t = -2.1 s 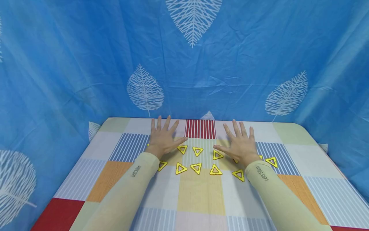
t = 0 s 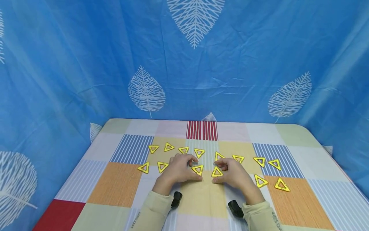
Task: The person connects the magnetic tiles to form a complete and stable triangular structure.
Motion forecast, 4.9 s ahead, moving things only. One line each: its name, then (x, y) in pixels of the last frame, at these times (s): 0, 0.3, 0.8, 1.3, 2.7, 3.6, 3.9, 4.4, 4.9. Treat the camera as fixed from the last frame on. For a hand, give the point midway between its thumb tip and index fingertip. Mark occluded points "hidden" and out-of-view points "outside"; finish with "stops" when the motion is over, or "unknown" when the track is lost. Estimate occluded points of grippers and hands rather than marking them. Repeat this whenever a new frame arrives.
yellow triangular magnetic tile: (198, 170) (198, 170) (199, 171) (204, 184) (203, 189) (204, 188) (203, 181) stops
left hand: (202, 172) (202, 173) (202, 176) (206, 186) (205, 189) (207, 187) (206, 182) stops

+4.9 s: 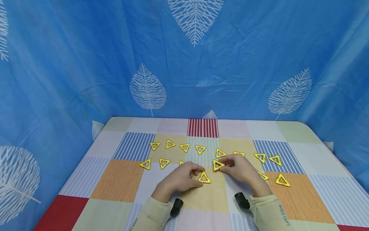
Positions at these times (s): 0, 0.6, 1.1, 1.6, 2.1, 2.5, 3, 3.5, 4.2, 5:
yellow triangular magnetic tile: (218, 166) (212, 174) (208, 174) (208, 174) (209, 173) (210, 171) stops
yellow triangular magnetic tile: (182, 163) (182, 163) (182, 163) (182, 163) (182, 163) (182, 163) (182, 163) (185, 166) (188, 167) (196, 164)
left hand: (206, 179) (205, 176) (205, 177) (205, 176) (200, 171) (185, 166) (182, 165) (182, 165) (185, 168) (194, 163)
right hand: (220, 167) (215, 173) (209, 176) (209, 177) (209, 175) (210, 173) stops

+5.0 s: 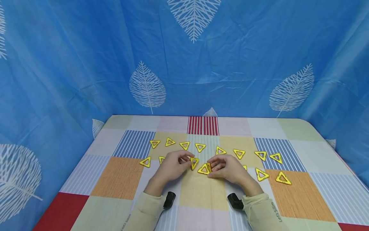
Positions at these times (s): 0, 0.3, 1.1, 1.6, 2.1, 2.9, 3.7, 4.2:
yellow triangular magnetic tile: (194, 163) (196, 165) (200, 167) stops
left hand: (194, 161) (196, 163) (199, 169) (201, 169) (201, 169) (201, 171) (202, 170) (199, 167)

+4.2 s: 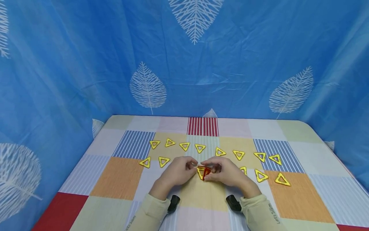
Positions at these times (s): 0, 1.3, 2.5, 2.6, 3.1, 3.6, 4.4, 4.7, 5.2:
yellow triangular magnetic tile: hidden (164, 161) (181, 159) (184, 160) (193, 163) (202, 167) (203, 168) (203, 168) (199, 168)
left hand: (199, 168) (162, 159) (182, 160) (185, 160) (197, 163) (205, 169) (207, 168) (209, 168) (206, 170)
right hand: (205, 173) (210, 170) (209, 171) (209, 171) (209, 170) (208, 171) (210, 170) stops

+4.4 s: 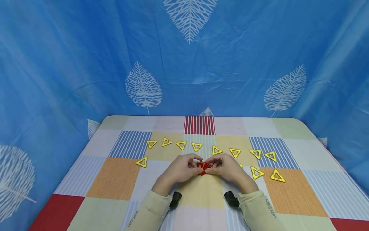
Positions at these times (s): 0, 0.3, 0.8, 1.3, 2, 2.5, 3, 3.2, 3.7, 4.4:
yellow triangular magnetic tile: (202, 168) (203, 168) (198, 167) (190, 163) (179, 159) stops
yellow triangular magnetic tile: (206, 167) (207, 167) (203, 166) (194, 162) (183, 158) stops
yellow triangular magnetic tile: (203, 164) (203, 164) (199, 164) (191, 160) (180, 156) stops
yellow triangular magnetic tile: (199, 166) (200, 166) (196, 166) (187, 163) (177, 158) stops
yellow triangular magnetic tile: (240, 166) (240, 166) (240, 166) (240, 166) (240, 166) (237, 169) (233, 169) (225, 168) (206, 170) (202, 170)
left hand: (204, 166) (205, 166) (202, 169) (193, 165) (182, 160) stops
right hand: (206, 169) (207, 169) (207, 166) (225, 161) (240, 172) (239, 173) (234, 173) (226, 170) (207, 170) (203, 170)

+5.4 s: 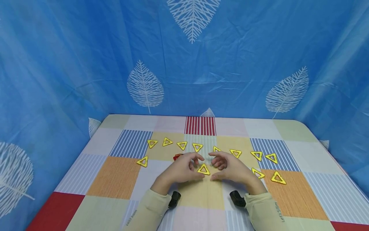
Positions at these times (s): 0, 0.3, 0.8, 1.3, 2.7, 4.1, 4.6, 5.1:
yellow triangular magnetic tile: (258, 174) (258, 174) (258, 174) (258, 174) (223, 168) (208, 168) stops
left hand: (205, 168) (205, 169) (204, 170) (204, 171) (202, 172) (202, 173) (201, 172) (165, 157)
right hand: (211, 166) (225, 165) (253, 169) (260, 176) (224, 169) (208, 171) stops

